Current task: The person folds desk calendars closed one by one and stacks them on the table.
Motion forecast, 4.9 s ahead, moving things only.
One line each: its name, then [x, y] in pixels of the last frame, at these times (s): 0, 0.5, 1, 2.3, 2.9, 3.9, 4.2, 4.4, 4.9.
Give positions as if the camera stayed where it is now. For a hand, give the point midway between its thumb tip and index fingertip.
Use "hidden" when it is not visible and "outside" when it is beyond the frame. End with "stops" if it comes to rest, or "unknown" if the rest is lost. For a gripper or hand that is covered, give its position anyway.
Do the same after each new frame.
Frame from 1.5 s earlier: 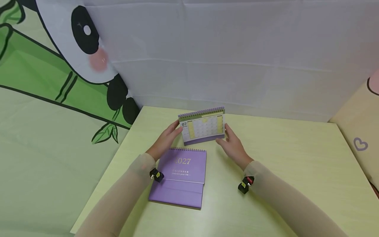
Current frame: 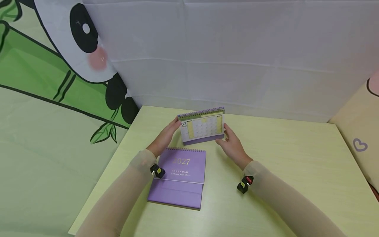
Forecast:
left hand: [174, 117] [173, 115] [173, 112] [171, 109] [170, 110] [170, 111] stops

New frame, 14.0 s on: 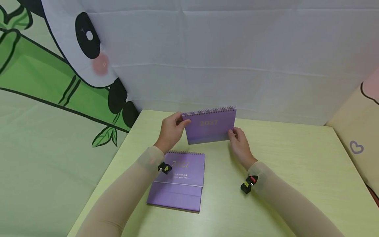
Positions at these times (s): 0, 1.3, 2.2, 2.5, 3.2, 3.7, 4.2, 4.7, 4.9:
purple spiral desk calendar: [209, 126] [213, 129] [217, 133] [218, 135] [222, 141] [224, 144] [225, 147] [227, 149] [227, 150]
left hand: [184, 122] [187, 120] [190, 123] [191, 124] [195, 128] [196, 129] [195, 131] [198, 133] [199, 134]
right hand: [224, 129] [228, 132] [233, 138] [234, 140] [239, 145] [241, 149] [242, 151] [243, 154] [244, 155]

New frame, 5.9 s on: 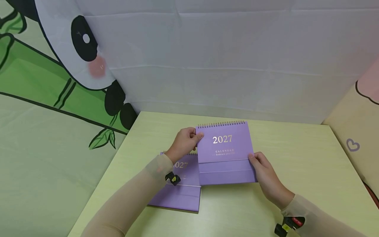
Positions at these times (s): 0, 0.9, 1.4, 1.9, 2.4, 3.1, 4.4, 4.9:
purple spiral desk calendar: [225, 153] [226, 156] [226, 158] [227, 159] [228, 161] [228, 164] [232, 170] [233, 172]
left hand: [196, 137] [196, 140] [197, 141] [197, 142] [198, 144] [201, 145] [204, 152] [207, 152]
right hand: [242, 157] [242, 161] [242, 162] [244, 164] [244, 166] [245, 170] [248, 177] [250, 181]

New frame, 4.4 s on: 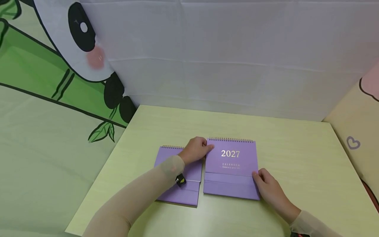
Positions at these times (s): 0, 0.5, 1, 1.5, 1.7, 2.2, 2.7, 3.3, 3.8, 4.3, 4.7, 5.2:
left hand: [205, 148] [207, 149] [207, 153] [208, 151] [209, 150] [224, 145] [227, 160] unknown
right hand: [248, 175] [249, 178] [250, 179] [252, 175] [251, 174] [246, 159] [232, 163] [229, 167] [228, 170] [229, 172] unknown

